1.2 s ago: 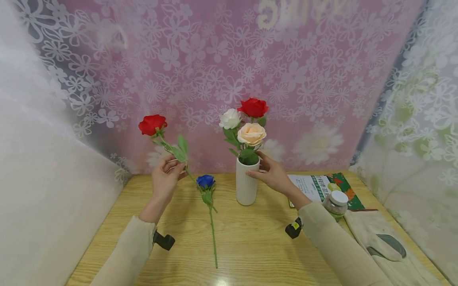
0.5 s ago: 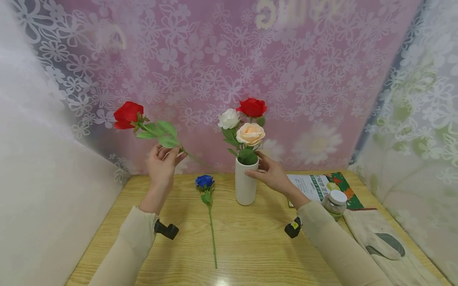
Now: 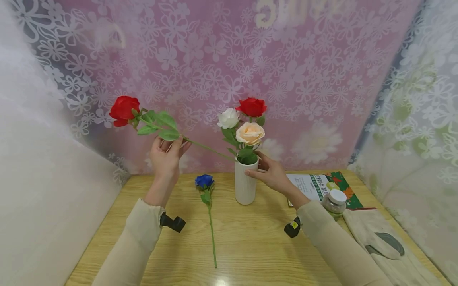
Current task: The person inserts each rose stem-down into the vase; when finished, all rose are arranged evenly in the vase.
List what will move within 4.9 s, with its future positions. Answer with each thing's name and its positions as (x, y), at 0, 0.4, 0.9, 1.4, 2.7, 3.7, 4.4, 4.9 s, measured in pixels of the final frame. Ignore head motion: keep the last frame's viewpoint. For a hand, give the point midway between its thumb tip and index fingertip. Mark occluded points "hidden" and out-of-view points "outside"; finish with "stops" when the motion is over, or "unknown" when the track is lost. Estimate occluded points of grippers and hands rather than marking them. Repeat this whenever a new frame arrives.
red rose: (157, 129) (164, 124) (179, 123) (196, 124) (222, 128) (233, 132) stops
left hand: (184, 132) (191, 129) (203, 130) (218, 134) (242, 147) (247, 154) (247, 153) (232, 157)

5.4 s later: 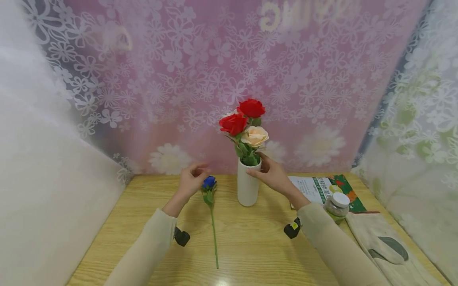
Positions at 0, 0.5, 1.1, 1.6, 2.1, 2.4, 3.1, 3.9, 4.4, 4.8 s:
blue rose: (211, 207) (211, 207) (211, 207) (211, 205) (206, 206) (203, 204) (199, 173) (184, 137) (181, 128) (183, 127)
left hand: (215, 168) (210, 192) (215, 207) (217, 212) (213, 212) (210, 208) (206, 179) (202, 146) (199, 135) (203, 132)

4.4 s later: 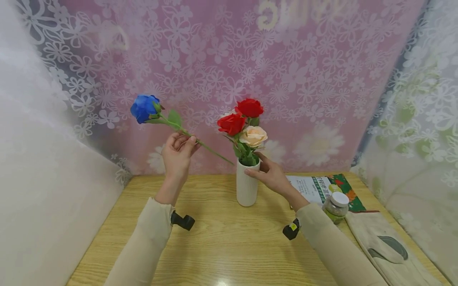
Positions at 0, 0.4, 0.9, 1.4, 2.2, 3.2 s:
blue rose: (177, 128) (180, 127) (197, 129) (212, 130) (224, 132) (230, 140)
left hand: (197, 135) (200, 132) (217, 137) (230, 141) (241, 146) (247, 156)

